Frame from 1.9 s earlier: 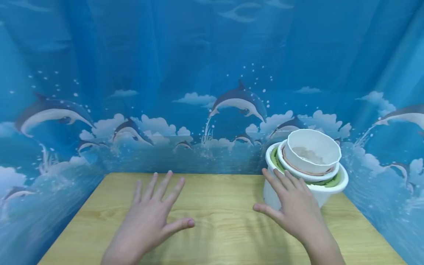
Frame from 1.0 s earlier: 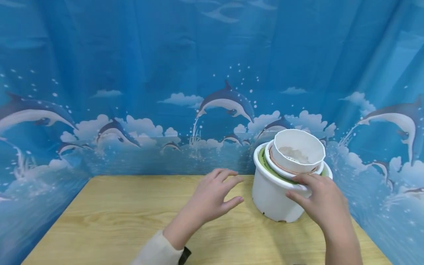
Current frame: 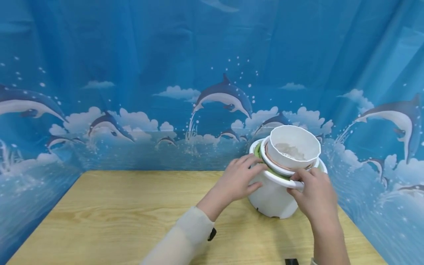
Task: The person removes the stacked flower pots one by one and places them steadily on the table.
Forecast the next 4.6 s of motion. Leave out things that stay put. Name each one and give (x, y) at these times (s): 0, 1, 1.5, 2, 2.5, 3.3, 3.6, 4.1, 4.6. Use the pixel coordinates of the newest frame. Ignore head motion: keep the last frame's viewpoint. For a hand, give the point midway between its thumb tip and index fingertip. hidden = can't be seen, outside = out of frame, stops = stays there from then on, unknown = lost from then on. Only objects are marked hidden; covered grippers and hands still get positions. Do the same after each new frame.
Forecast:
stack of large white and green flower pots: (282, 185) (254, 191) (233, 195) (214, 201) (209, 208) (201, 218) (200, 217) (199, 218) (197, 219)
small white faceted flower pot: (294, 148) (263, 150) (241, 152) (221, 158) (215, 162) (206, 171) (204, 171) stops
small peach faceted flower pot: (287, 168) (256, 174) (235, 178) (217, 184) (212, 190) (204, 201) (202, 202) (201, 202) (197, 203)
left hand: (265, 177) (242, 183) (222, 190) (202, 198) (194, 207) (182, 221) (181, 222) stops
right hand: (291, 187) (266, 192) (247, 197) (229, 204) (221, 210) (211, 225) (211, 224) (223, 190) (219, 195)

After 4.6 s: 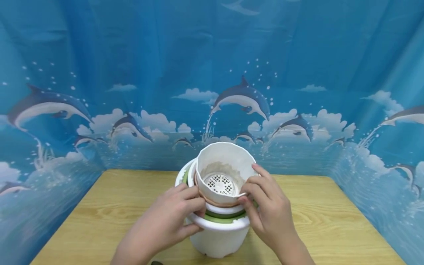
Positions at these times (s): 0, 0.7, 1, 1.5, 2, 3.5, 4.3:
small white faceted flower pot: (225, 174) (224, 173) (225, 173) (224, 175) (228, 170) (256, 154) (268, 148)
small peach faceted flower pot: (218, 204) (215, 201) (216, 202) (216, 204) (216, 204) (217, 188) (221, 185)
left hand: (201, 226) (201, 226) (197, 225) (191, 225) stops
right hand: (240, 197) (232, 193) (227, 194) (228, 195) (235, 191) (272, 179) (280, 174)

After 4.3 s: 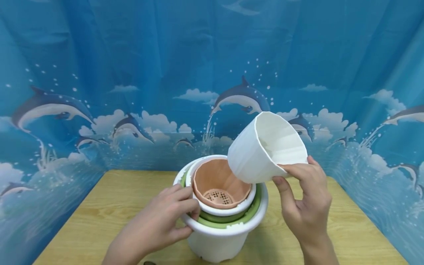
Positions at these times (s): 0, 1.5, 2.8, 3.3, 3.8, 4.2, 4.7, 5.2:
small white faceted flower pot: (267, 148) (280, 148) (275, 172) (273, 181) (274, 181) (276, 181) (285, 183) (296, 185)
right hand: (279, 174) (283, 165) (274, 175) (268, 183) (269, 183) (268, 187) (277, 187) (287, 188)

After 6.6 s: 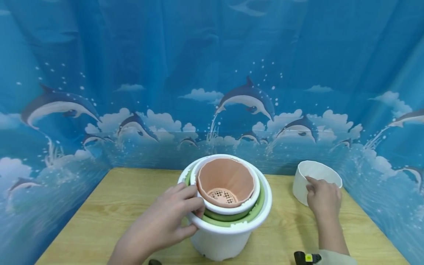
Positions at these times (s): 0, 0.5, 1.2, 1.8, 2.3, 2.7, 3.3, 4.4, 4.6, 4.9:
right hand: (309, 183) (306, 178) (291, 166) (241, 199) (233, 210) (230, 211) (228, 210) (228, 199) (231, 196) (231, 194)

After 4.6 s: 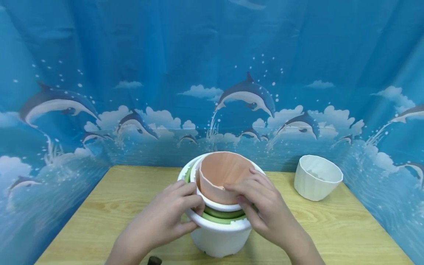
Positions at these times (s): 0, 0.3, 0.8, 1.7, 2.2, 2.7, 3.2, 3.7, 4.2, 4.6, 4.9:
small peach faceted flower pot: (227, 178) (227, 177) (227, 176) (232, 170) (236, 167) (241, 165) (247, 162) (252, 158) (259, 152) (266, 148) (271, 147)
right hand: (231, 194) (231, 192) (235, 191) (246, 188) (253, 186) (260, 184) (270, 181) (275, 177) (285, 173) (291, 170) (294, 167)

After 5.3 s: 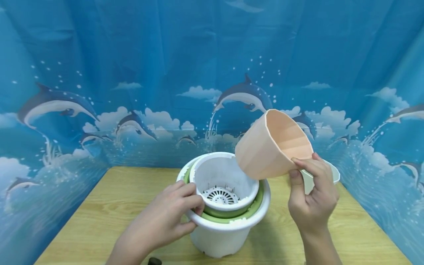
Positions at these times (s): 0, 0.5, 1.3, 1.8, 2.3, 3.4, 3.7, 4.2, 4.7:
small peach faceted flower pot: (274, 145) (277, 145) (278, 147) (282, 148) (284, 149) (277, 165) (275, 169) (274, 171) (274, 174)
right hand: (295, 164) (297, 161) (301, 158) (301, 158) (293, 159) (281, 167) (278, 169) (275, 174) (274, 176)

